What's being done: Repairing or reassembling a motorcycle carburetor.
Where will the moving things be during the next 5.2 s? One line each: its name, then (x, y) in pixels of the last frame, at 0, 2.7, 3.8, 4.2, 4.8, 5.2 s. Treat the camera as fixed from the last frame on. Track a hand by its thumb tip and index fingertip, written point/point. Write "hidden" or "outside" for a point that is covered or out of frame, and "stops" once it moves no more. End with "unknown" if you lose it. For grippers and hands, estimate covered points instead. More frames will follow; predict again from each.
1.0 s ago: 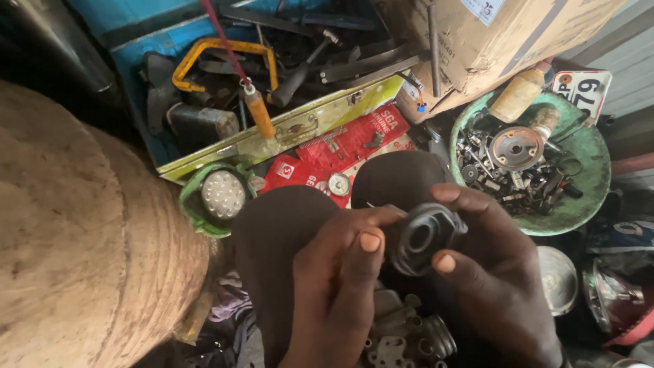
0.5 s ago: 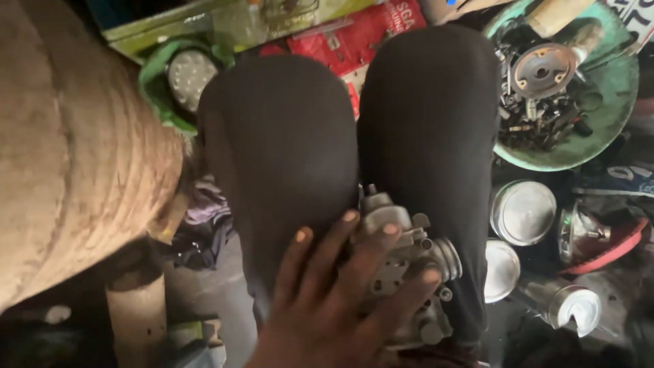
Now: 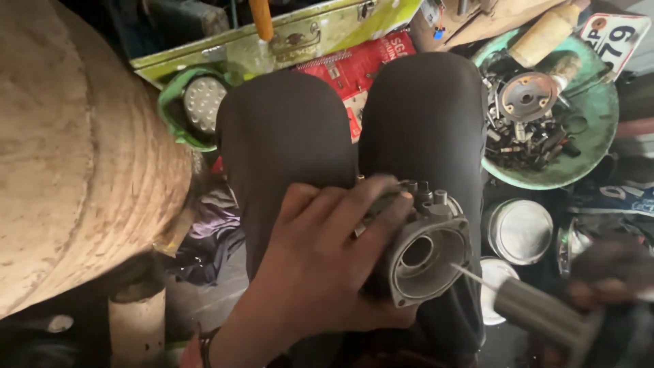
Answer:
grey metal carburetor body: (419, 245) (432, 211) (413, 206) (415, 199) (453, 203) (498, 229)
carburetor slide with black diaphragm: (572, 322) hidden hidden hidden hidden (538, 255)
left hand: (407, 310)/(402, 200) (430, 259)/(413, 191) (399, 208)/(390, 177) (395, 203)/(393, 174) (436, 242)/(429, 178) (459, 274)/(449, 185)

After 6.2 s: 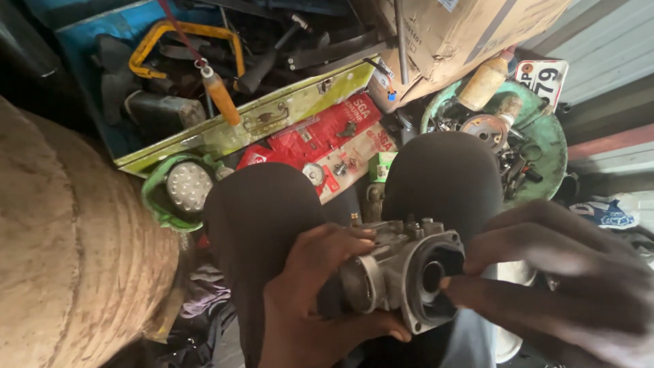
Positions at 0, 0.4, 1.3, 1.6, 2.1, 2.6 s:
carburetor slide with black diaphragm: (435, 278) (436, 277) (431, 271) (426, 268) (420, 274) (415, 281)
left hand: (404, 331)/(363, 246) (409, 324)/(370, 243) (412, 329)/(364, 241) (413, 322)/(365, 236) (402, 329)/(364, 238) (376, 327)/(355, 237)
right hand: (470, 314)/(456, 287) (456, 311)/(449, 291) (481, 289)/(449, 272) (477, 298)/(452, 272) (456, 300)/(450, 279) (510, 309)/(475, 286)

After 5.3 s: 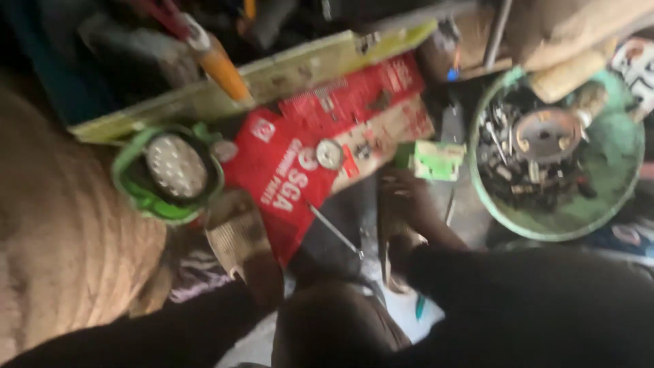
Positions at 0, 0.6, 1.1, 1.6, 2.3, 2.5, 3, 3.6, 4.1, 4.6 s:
right hand: (392, 196)/(392, 179) (332, 116)/(321, 96) (442, 78)/(437, 62) unknown

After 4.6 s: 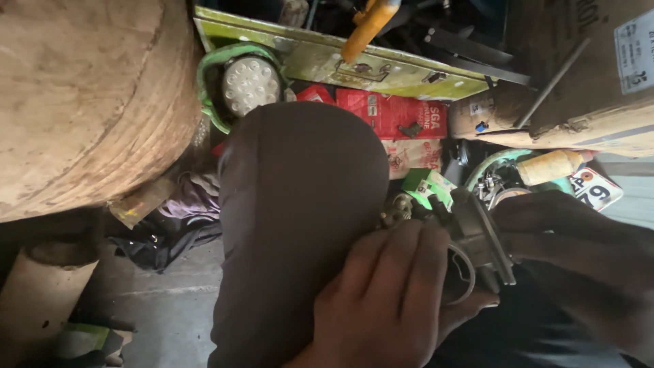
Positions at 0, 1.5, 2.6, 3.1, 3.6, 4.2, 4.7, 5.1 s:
grey metal carburetor body: (465, 250) (568, 221) (528, 199) hidden hidden (241, 298) (301, 214) (361, 216)
carburetor slide with black diaphragm: hidden outside (606, 192) hidden hidden (291, 246) (275, 222) (334, 204)
long coil spring: hidden outside hidden hidden hidden hidden (451, 219) (517, 187)
round metal carburetor cap: (382, 147) (382, 147) (382, 147) (382, 147) (382, 147) (382, 147) (452, 100) outside
right hand: (530, 275)/(492, 236) outside (609, 201)/outside unknown

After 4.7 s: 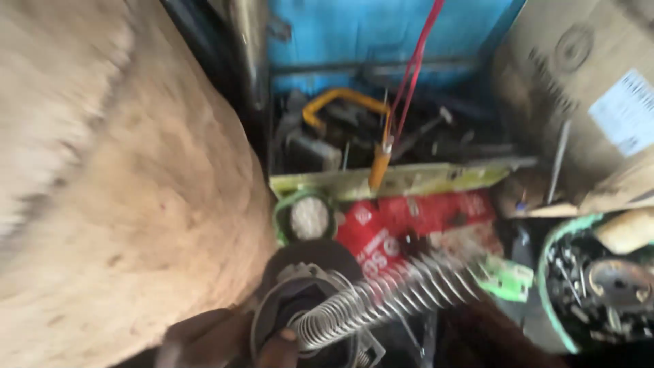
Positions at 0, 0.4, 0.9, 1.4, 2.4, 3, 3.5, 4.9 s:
grey metal carburetor body: (307, 312) (322, 303) (342, 296) (356, 303) (345, 323) (337, 357) (334, 343) (352, 336)
carburetor slide with black diaphragm: (294, 319) (309, 301) (332, 291) (352, 295) (357, 310) (349, 341) (339, 321) (363, 323)
long coil spring: (388, 296) (392, 273) (410, 265) (429, 279) (428, 307) (367, 336) (377, 310) (464, 299)
round metal carburetor cap: (427, 217) (458, 136) (514, 177) (530, 225) (509, 270) (416, 302) (464, 238) (602, 194)
left hand: (282, 323)/(282, 331) (294, 316)/(299, 311) (330, 307)/(332, 310) (341, 301)/(346, 306) (342, 315)/(355, 316) (337, 338)/(313, 340) (336, 343)/(338, 333) (379, 342)/(383, 340)
right hand: (411, 250)/(406, 237) (483, 138)/(454, 132) (596, 184)/(480, 140) (627, 281)/(489, 167) (577, 362)/(514, 235) (496, 360)/(439, 266) (545, 284)/(444, 184) outside/(553, 150)

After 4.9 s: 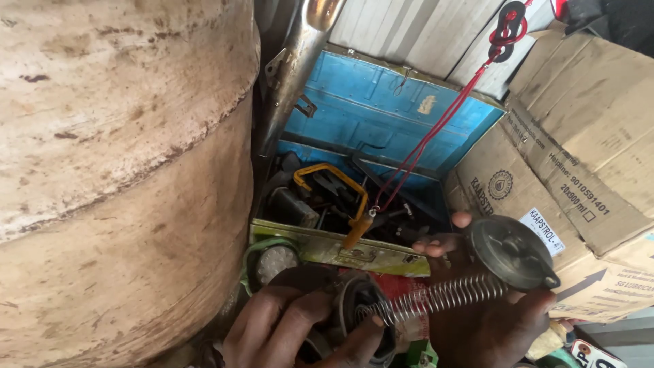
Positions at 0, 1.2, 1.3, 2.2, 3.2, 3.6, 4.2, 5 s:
grey metal carburetor body: (353, 319) (354, 316) (354, 314) (350, 309) (335, 301) (340, 304) (334, 300) (336, 314)
carburetor slide with black diaphragm: (363, 310) (363, 307) (362, 306) (363, 297) (352, 291) (357, 297) (349, 295) hidden
long coil spring: (434, 298) (425, 306) (425, 306) (388, 330) (382, 275) (398, 273) (390, 288) (363, 292)
round metal carburetor cap: (513, 252) (514, 302) (508, 300) (411, 291) (450, 276) (448, 251) (436, 264) (404, 297)
left hand: (369, 329)/(378, 319) (362, 330)/(371, 320) (367, 329)/(373, 318) (353, 313)/(359, 296) (377, 312)/(389, 294) (367, 325)/(386, 294) (368, 317)/(378, 290) (335, 318)/(328, 282)
right hand: (561, 296)/(490, 229) (563, 357)/(538, 292) (553, 354)/(525, 296) (430, 335)/(422, 278) (436, 291)/(468, 261) (473, 296)/(460, 245) (451, 306)/(450, 255) (414, 305)/(414, 285)

